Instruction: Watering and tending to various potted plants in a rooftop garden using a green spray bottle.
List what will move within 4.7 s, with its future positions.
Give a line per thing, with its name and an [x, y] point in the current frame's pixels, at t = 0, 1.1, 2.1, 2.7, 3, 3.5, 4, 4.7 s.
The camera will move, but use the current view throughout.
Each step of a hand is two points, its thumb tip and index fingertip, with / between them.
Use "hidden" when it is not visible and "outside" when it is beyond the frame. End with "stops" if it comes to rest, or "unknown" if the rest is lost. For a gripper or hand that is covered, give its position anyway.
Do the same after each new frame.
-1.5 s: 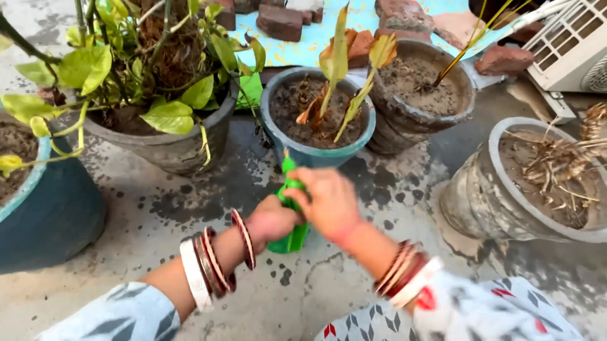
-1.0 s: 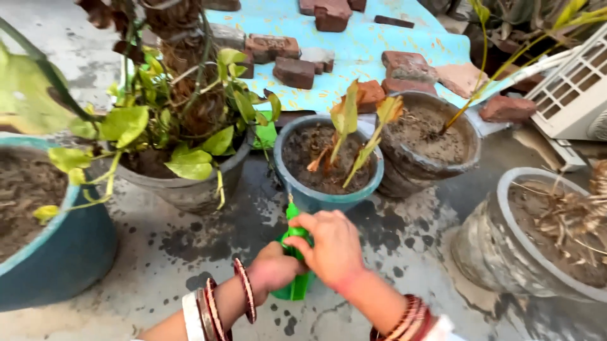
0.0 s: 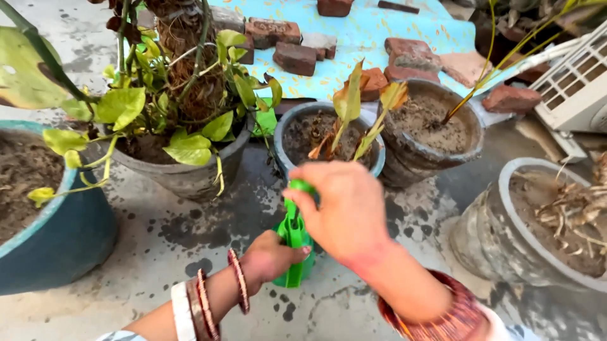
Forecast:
left hand: [309, 253]/[303, 251] [306, 255]/[299, 258] [311, 254]/[300, 258] [310, 259]/[303, 260] [312, 256]/[306, 257] [308, 259]/[297, 258] [308, 257]/[298, 261] [261, 257]/[241, 234]
right hand: [288, 206]/[294, 190] [293, 222]/[296, 205] [291, 220]/[298, 204] [295, 191]/[305, 178] [294, 214]/[296, 196] [292, 215]/[297, 195] [291, 212]/[300, 191] [287, 242]/[286, 254]

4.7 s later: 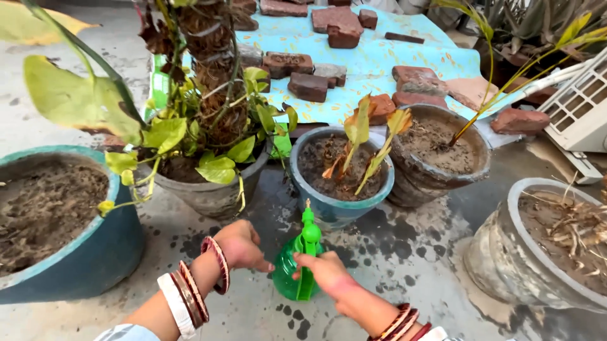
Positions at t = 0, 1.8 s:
green pump spray bottle: [298, 266] [293, 121]
left hand: [272, 269]/[254, 247] [191, 82]/[179, 71]
right hand: [297, 254]/[296, 266] outside/[343, 34]

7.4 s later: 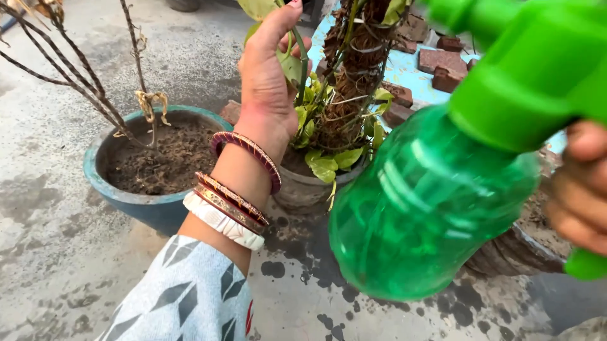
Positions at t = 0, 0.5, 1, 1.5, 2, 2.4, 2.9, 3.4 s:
green pump spray bottle: [455, 166] [480, 159] [498, 155] [464, 189] [481, 193] [445, 190] [421, 207] [507, 188]
left hand: [290, 6]/[290, 14] [295, 15]/[293, 25] [350, 48]/outside [387, 119]/[373, 50] [354, 81]/[271, 6] [312, 78]/[303, 73] [319, 80]/[264, 74] [366, 120]/[301, 108]

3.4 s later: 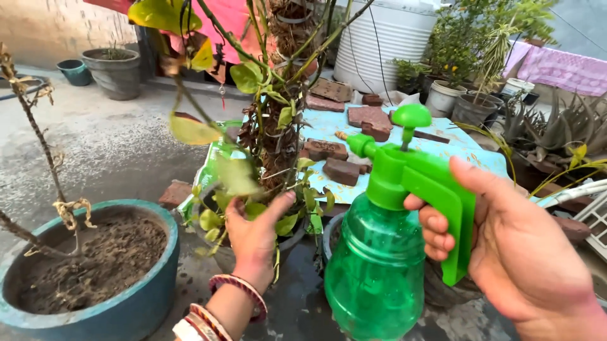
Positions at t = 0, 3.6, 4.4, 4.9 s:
green pump spray bottle: [379, 239] [317, 277] [317, 311] [269, 319]
left hand: [286, 196]/[236, 192] [254, 231]/[250, 224] [242, 222]/[244, 215] [209, 215]/[180, 213]
right hand: [463, 166]/[417, 201] [349, 260]/[339, 280] [344, 263]/[324, 289] [309, 268]/[289, 303]

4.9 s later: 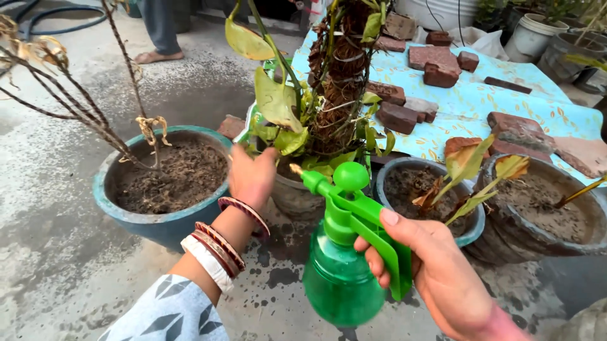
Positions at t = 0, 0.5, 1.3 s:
green pump spray bottle: [344, 256] [333, 266] [384, 229]
left hand: [271, 151]/[243, 147] [270, 150]/[272, 153] [201, 161]/[241, 161]
right hand: [392, 213]/[363, 244] [368, 229]/[349, 261] [450, 182]/[416, 190]

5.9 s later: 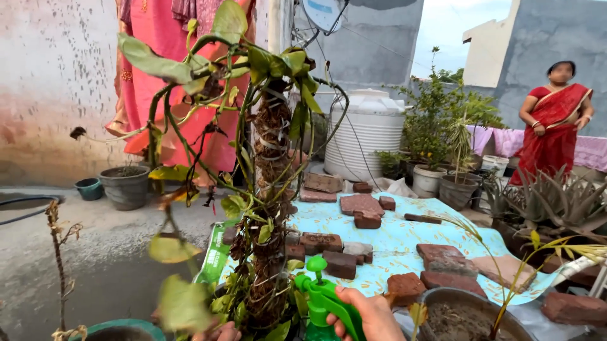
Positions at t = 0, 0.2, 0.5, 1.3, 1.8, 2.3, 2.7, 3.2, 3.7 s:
green pump spray bottle: [322, 320] outside outside outside outside outside outside outside outside
right hand: [342, 288]/[332, 312] [345, 297]/[340, 331] [340, 304]/[333, 330] [309, 339]/outside outside outside [330, 306]/[321, 328] [324, 312]/[315, 336] [318, 318]/outside

